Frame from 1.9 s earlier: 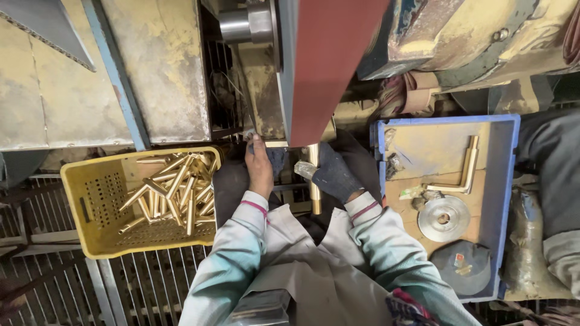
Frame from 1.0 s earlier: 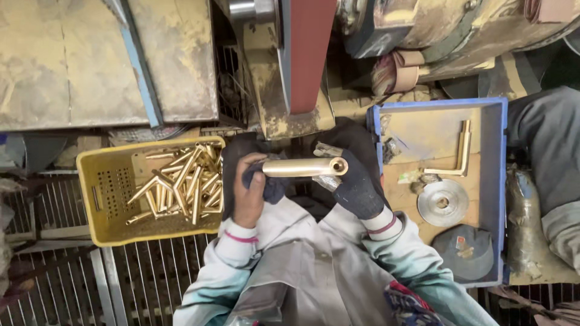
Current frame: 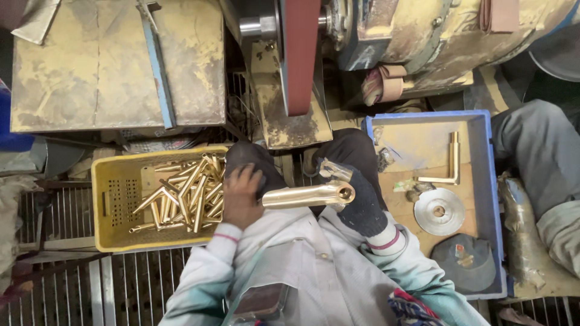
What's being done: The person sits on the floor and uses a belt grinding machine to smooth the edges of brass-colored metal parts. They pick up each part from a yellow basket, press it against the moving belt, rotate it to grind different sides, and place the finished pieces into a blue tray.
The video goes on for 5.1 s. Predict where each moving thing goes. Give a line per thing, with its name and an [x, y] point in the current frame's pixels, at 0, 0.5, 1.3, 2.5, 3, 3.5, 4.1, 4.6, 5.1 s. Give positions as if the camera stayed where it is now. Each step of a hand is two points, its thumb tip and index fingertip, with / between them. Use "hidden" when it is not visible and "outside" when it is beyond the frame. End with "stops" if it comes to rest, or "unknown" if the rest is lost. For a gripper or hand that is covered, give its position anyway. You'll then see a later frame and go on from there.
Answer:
L-shaped brass handle: [314, 195] [304, 179] [304, 132] [302, 132] [318, 171] [331, 143] [321, 139] [316, 141] [310, 139]
dark blue cloth pad: [248, 177] [258, 181] [268, 146] [270, 142] [276, 170] [303, 149] [291, 148] [286, 148] [281, 149]
left hand: [262, 198]/[258, 173] [274, 196]/[261, 167] [274, 137]/[269, 129] [273, 131]/[267, 121] [285, 178]/[277, 150] [305, 138]/[306, 131] [292, 137]/[295, 133] [285, 136]/[287, 134] [279, 135]/[282, 132]
right hand: [322, 192]/[325, 165] [315, 186]/[315, 160] [303, 144]/[304, 131] [301, 147]/[304, 136] [323, 180]/[331, 155] [329, 159]/[340, 135] [314, 151]/[325, 135] [308, 150]/[319, 139] [311, 151]/[317, 143]

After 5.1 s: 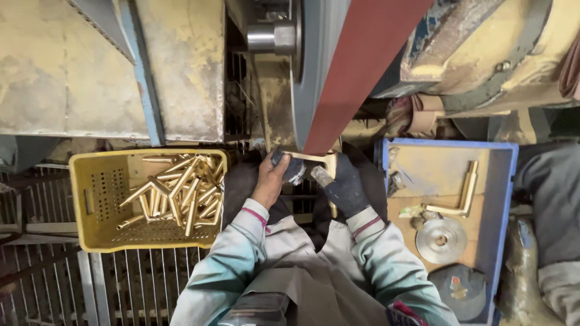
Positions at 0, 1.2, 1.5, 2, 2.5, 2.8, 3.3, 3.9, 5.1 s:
L-shaped brass handle: [323, 160] [339, 160] [331, 156] [331, 157] [347, 156] [366, 181] [360, 236] [359, 262] [357, 175]
dark blue cloth pad: [289, 166] [305, 163] [297, 162] [294, 161] [312, 160] [319, 181] [303, 250] [297, 278] [315, 175]
left hand: [288, 151]/[291, 145] [307, 147]/[312, 146] [299, 146]/[303, 146] [297, 146]/[298, 143] [316, 143]/[320, 141] [325, 178]/[325, 156] [317, 262]/[307, 222] [314, 290]/[303, 246] [316, 166]/[322, 152]
right hand: [323, 177]/[330, 166] [329, 169]/[338, 161] [325, 172]/[332, 165] [319, 166]/[326, 164] [336, 167]/[345, 161] [355, 197]/[365, 173] [365, 239]/[367, 210] [367, 254]/[384, 219] [347, 194]/[364, 172]

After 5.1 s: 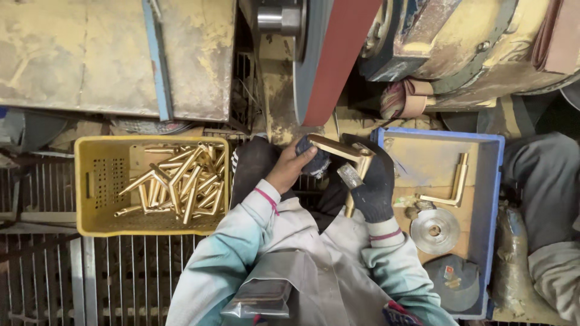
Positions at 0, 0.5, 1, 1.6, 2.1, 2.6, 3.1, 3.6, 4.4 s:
L-shaped brass handle: [352, 154] [335, 144] [333, 141] [325, 138] [326, 141] [352, 149] [338, 198] [355, 202] [250, 173]
dark blue cloth pad: [312, 157] [300, 150] [299, 147] [292, 146] [290, 146] [313, 152] [288, 225] [272, 212] [209, 209]
left hand: [313, 147]/[318, 137] [302, 136]/[305, 134] [301, 133]/[305, 132] [292, 132]/[296, 129] [292, 131]/[295, 130] [315, 144]/[316, 133] [305, 233]/[293, 200] [283, 219]/[275, 192] [205, 195]/[207, 188]
right hand: [342, 170]/[358, 147] [324, 152]/[333, 142] [322, 148]/[328, 139] [320, 150]/[327, 145] [319, 146]/[325, 145] [342, 160]/[346, 145] [349, 194]/[358, 157] [367, 178]/[342, 162] [274, 199]/[261, 188]

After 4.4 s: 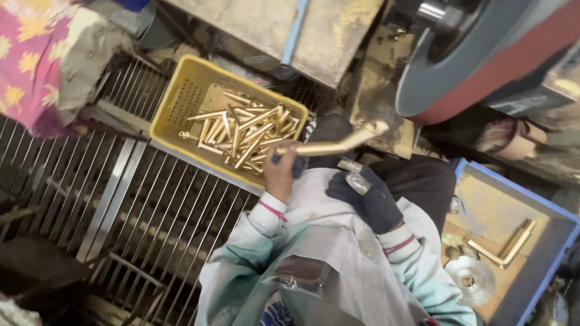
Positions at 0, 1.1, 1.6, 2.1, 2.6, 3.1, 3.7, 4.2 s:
L-shaped brass handle: [340, 146] [226, 140] hidden hidden hidden hidden hidden hidden
dark blue cloth pad: [288, 161] [231, 156] [276, 169] [274, 164] [323, 141] [313, 134] [318, 129] [321, 123]
left hand: [293, 146]/[294, 142] [236, 134]/[228, 137] [295, 158]/[282, 156] [291, 150]/[285, 146] [334, 142]/[328, 129] [323, 136]/[316, 125] [328, 131]/[320, 121] [331, 124]/[323, 114]
right hand: [354, 177]/[342, 164] [353, 168]/[342, 161] [353, 166]/[342, 159] [389, 170]/[385, 158] [450, 181]/[461, 173] [439, 180]/[449, 172] [440, 173]/[452, 165] [436, 166]/[447, 158]

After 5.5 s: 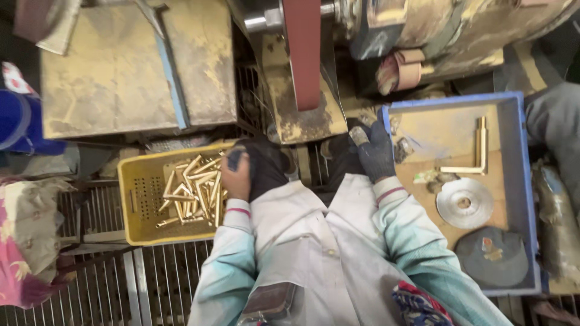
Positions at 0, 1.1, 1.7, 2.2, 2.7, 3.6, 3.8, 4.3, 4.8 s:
dark blue cloth pad: [236, 158] [229, 160] [224, 162] [224, 163] [223, 163] [228, 161] [229, 160] [231, 159] [232, 155]
left hand: [245, 150]/[237, 145] [240, 153]/[231, 150] [234, 153]/[224, 150] [233, 155]/[223, 153] [231, 156]/[223, 154] [238, 152]/[228, 149] [238, 152]/[230, 148] [241, 148]/[233, 145] [240, 146]/[230, 142]
right hand: [356, 131]/[369, 113] [349, 133]/[355, 120] [348, 135]/[354, 121] [348, 134]/[354, 121] [348, 134]/[355, 122] [351, 134]/[354, 121] [351, 132]/[356, 119] [350, 129]/[356, 125] [351, 128]/[356, 115]

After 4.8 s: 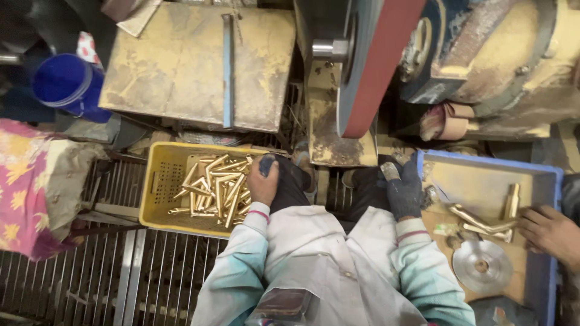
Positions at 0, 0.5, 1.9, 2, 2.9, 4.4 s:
L-shaped brass handle: [508, 228] [508, 228] [508, 228] [505, 231] [459, 235] [338, 187]
dark blue cloth pad: [266, 165] [255, 170] [264, 166] [264, 167] [283, 180] [319, 195]
left hand: [276, 158]/[267, 152] [267, 164]/[260, 158] [275, 161]/[266, 156] [275, 161]/[265, 156] [293, 181]/[287, 172] [317, 179]/[320, 174]
right hand: [386, 167]/[393, 155] [401, 176]/[410, 171] [472, 221]/[466, 214] [480, 223]/[479, 208] [466, 231]/[474, 225] [347, 179]/[347, 171]

